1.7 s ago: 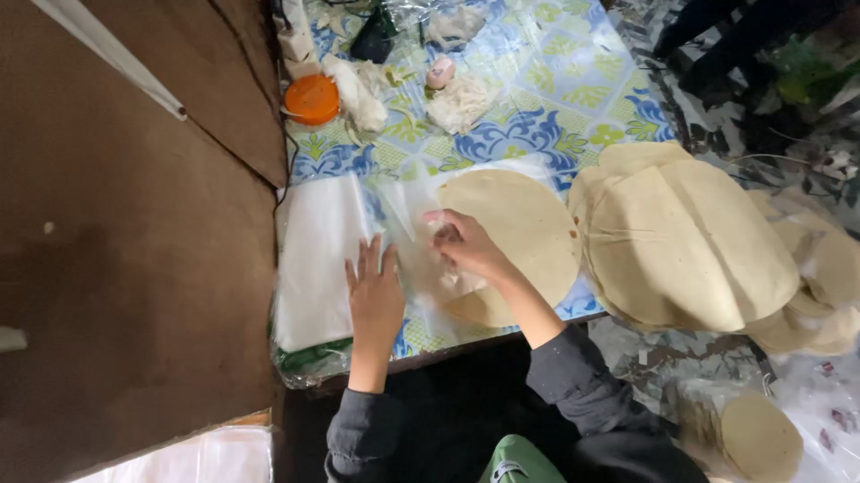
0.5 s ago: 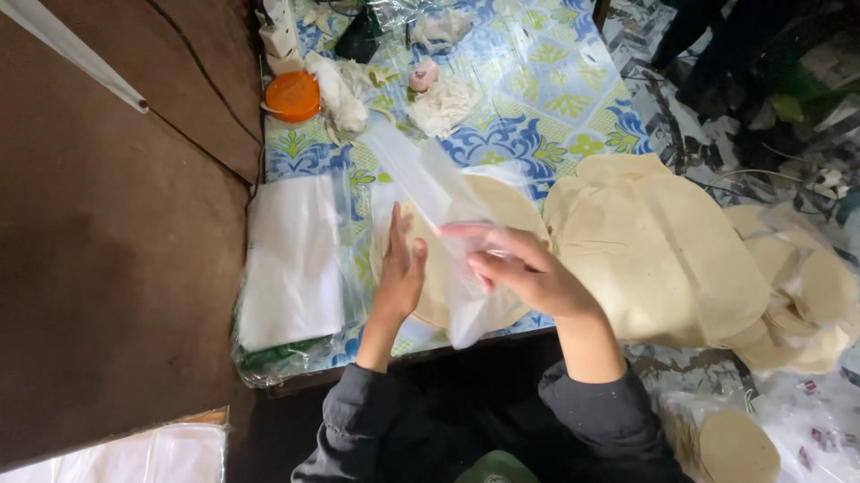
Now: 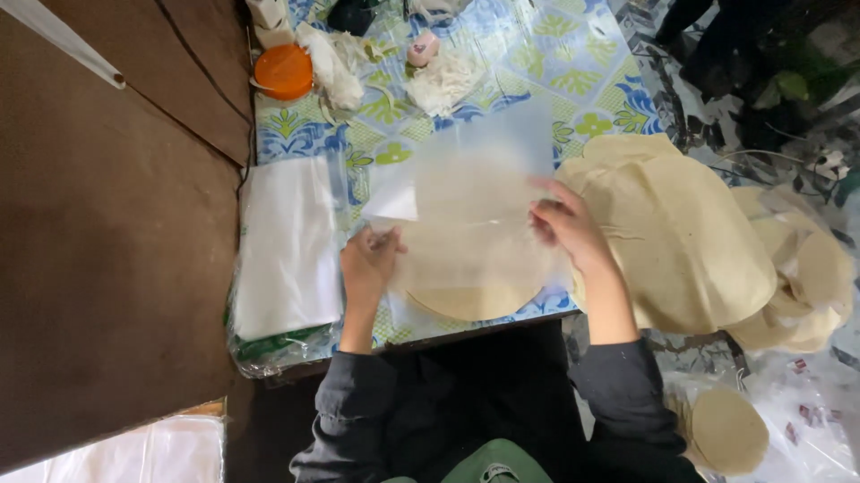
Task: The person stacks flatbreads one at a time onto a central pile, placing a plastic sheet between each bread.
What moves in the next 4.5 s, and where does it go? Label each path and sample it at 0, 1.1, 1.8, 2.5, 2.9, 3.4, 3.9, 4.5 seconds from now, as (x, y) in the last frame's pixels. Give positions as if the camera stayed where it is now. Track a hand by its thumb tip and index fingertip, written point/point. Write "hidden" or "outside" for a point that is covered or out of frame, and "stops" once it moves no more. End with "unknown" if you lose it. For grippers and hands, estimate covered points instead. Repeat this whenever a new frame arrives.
clear plastic sheet: (464, 208) (459, 237) (460, 239) (472, 236) stops
large creased flatbread: (672, 241) (672, 241) (672, 241) (672, 241) (687, 250) (684, 252) (760, 277) (523, 375)
left hand: (398, 229)/(393, 235) (400, 312)/(399, 327) (429, 294)/(424, 270) (467, 324)/(445, 270) (467, 324)/(446, 270) (463, 322)/(441, 271) (457, 318)/(442, 272) (457, 354)/(452, 282)
right hand: (534, 207)/(529, 186) (545, 263)/(554, 218) (530, 264)/(532, 236) (580, 279)/(605, 232) (579, 267)/(593, 258) (589, 261)/(595, 258) outside (621, 307)/(608, 307)

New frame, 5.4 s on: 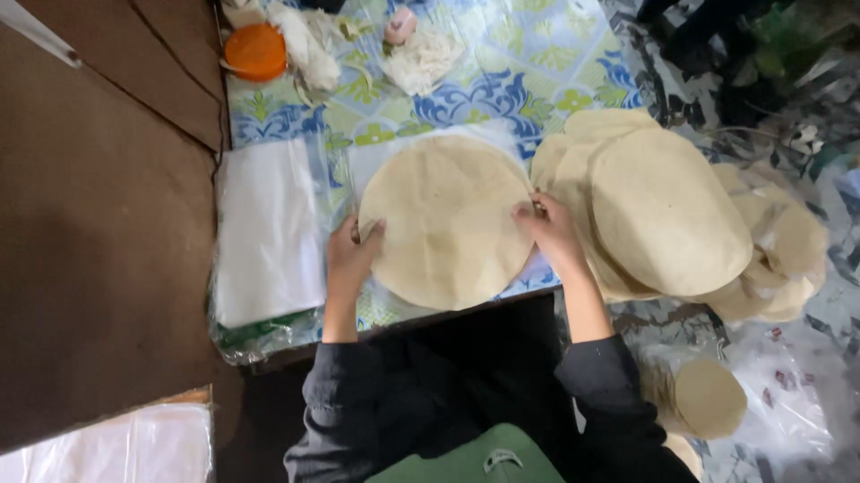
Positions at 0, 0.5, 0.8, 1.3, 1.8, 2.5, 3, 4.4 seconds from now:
clear plastic sheet: (270, 231) (270, 231) (270, 231) (269, 231) (407, 217) (428, 252) (440, 198) (445, 218)
left hand: (379, 221)/(373, 215) (383, 216)/(373, 217) (382, 219)/(369, 226) (319, 253)/(269, 244) (455, 297)/(447, 257) (445, 270)/(430, 253) (370, 195)/(370, 198) (383, 277)/(377, 262)
right hand: (515, 212)/(519, 205) (525, 196)/(524, 192) (522, 194)/(531, 185) (512, 201)/(530, 167) (432, 241)/(422, 225) (433, 261)/(428, 242) (516, 197)/(513, 182) (540, 234)/(532, 217)

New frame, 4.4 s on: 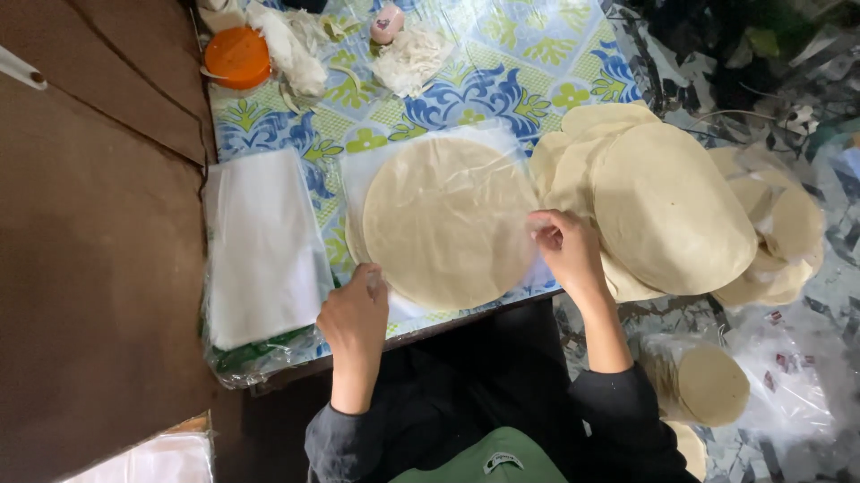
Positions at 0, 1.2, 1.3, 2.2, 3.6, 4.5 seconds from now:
left hand: (380, 285)/(373, 270) (466, 241)/(409, 184) (465, 241)/(409, 183) (459, 237)/(409, 183) (451, 235)/(426, 209) (453, 240)/(424, 206)
right hand: (539, 235)/(530, 218) (472, 204)/(469, 165) (462, 206)/(463, 171) (589, 191)/(615, 166) (629, 176)/(629, 176) (618, 186)/(627, 165)

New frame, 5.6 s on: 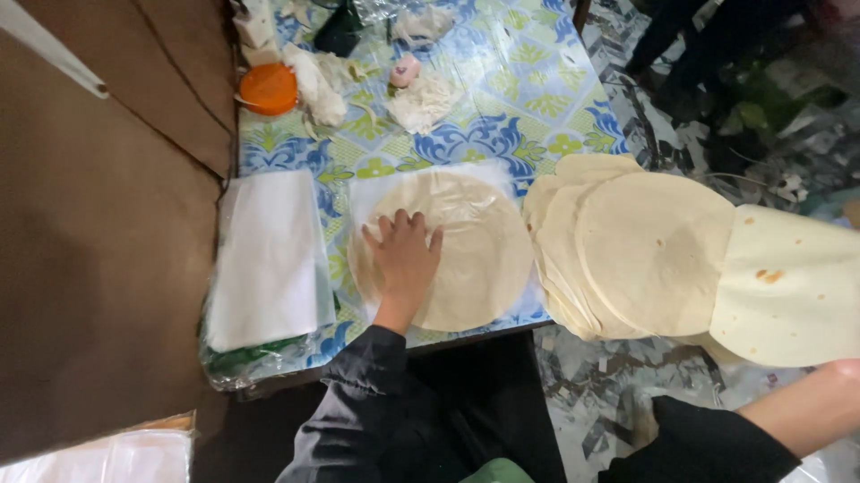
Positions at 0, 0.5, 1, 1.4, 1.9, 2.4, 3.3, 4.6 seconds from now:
flatbread with brown spots: hidden hidden hidden (467, 259) (464, 234) (458, 214) (429, 209) (429, 209)
clear plastic sheet: (266, 259) (266, 259) (266, 259) (266, 259) (266, 259) (266, 259) (268, 245) (329, 224)
left hand: (439, 233)/(419, 227) (439, 235)/(416, 234) (452, 230)/(448, 194) (396, 229)/(429, 232) (399, 237)/(401, 243) (386, 239)/(376, 246) (305, 270)/(257, 261) (268, 262)/(264, 255)

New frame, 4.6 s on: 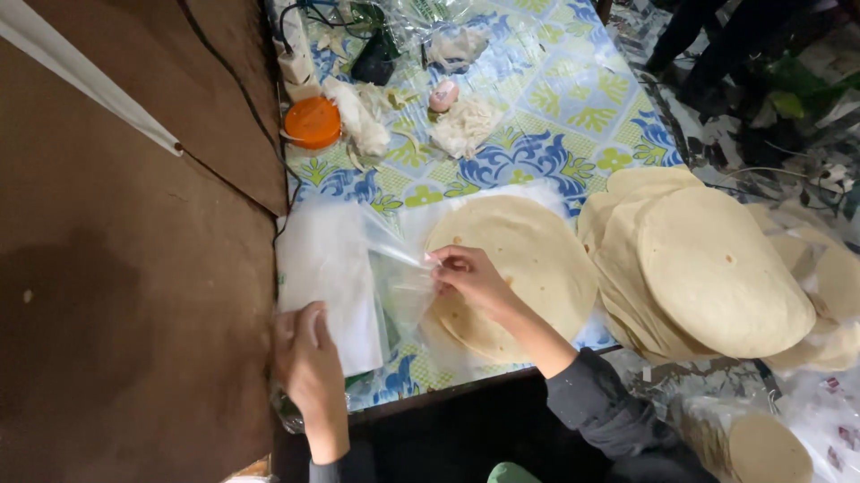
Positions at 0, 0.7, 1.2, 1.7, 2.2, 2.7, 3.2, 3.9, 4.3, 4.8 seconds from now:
clear plastic sheet: (383, 268) (481, 250) (508, 265) (495, 248) (474, 322) (500, 270) (504, 271) (501, 274) stops
left hand: (327, 312)/(323, 306) (369, 310)/(360, 291) (448, 303)/(437, 279) (455, 295)/(443, 278) (497, 309)/(503, 264) (443, 281)/(439, 285) (441, 284)/(434, 291) (446, 337)/(402, 295) (447, 335)/(399, 286) (544, 317)/(503, 258)
right hand: (432, 275)/(423, 263) (566, 236)/(552, 216) (530, 269)/(522, 251) (589, 268)/(549, 262) (548, 332)/(518, 345) (583, 233)/(564, 242) (580, 248)/(584, 228) (593, 307)/(600, 257) (591, 305)/(600, 256) (516, 258)/(508, 229)

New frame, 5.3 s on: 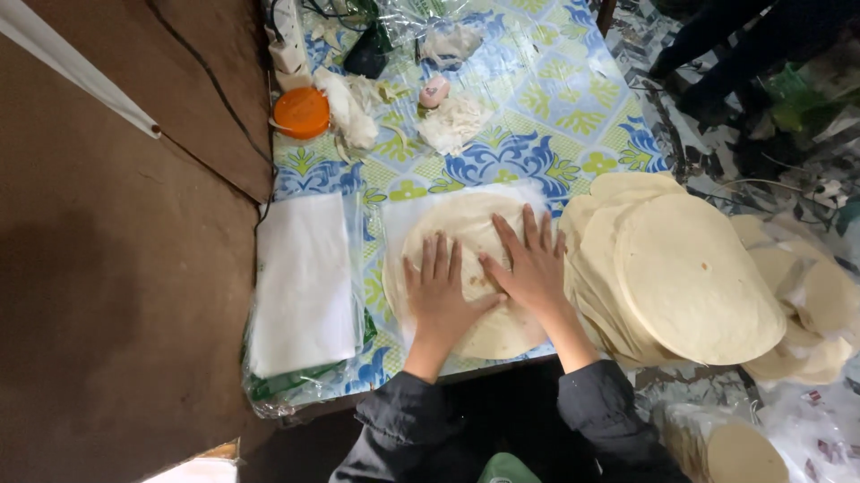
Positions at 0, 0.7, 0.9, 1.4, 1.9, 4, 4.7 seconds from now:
pale round flatbread: (699, 278) (699, 278) (707, 281) (712, 281) (710, 280) hidden (488, 280)
left hand: (504, 299)/(453, 241) (507, 320)/(442, 238) (501, 299)/(442, 237) (501, 272)/(475, 238) (503, 276)/(483, 238) (509, 280)/(489, 264) (397, 260)/(419, 258)
right hand: (485, 257)/(498, 214) (627, 258)/(650, 232) (640, 261)/(651, 242) (632, 271)/(645, 269) (650, 271)/(660, 267) unknown

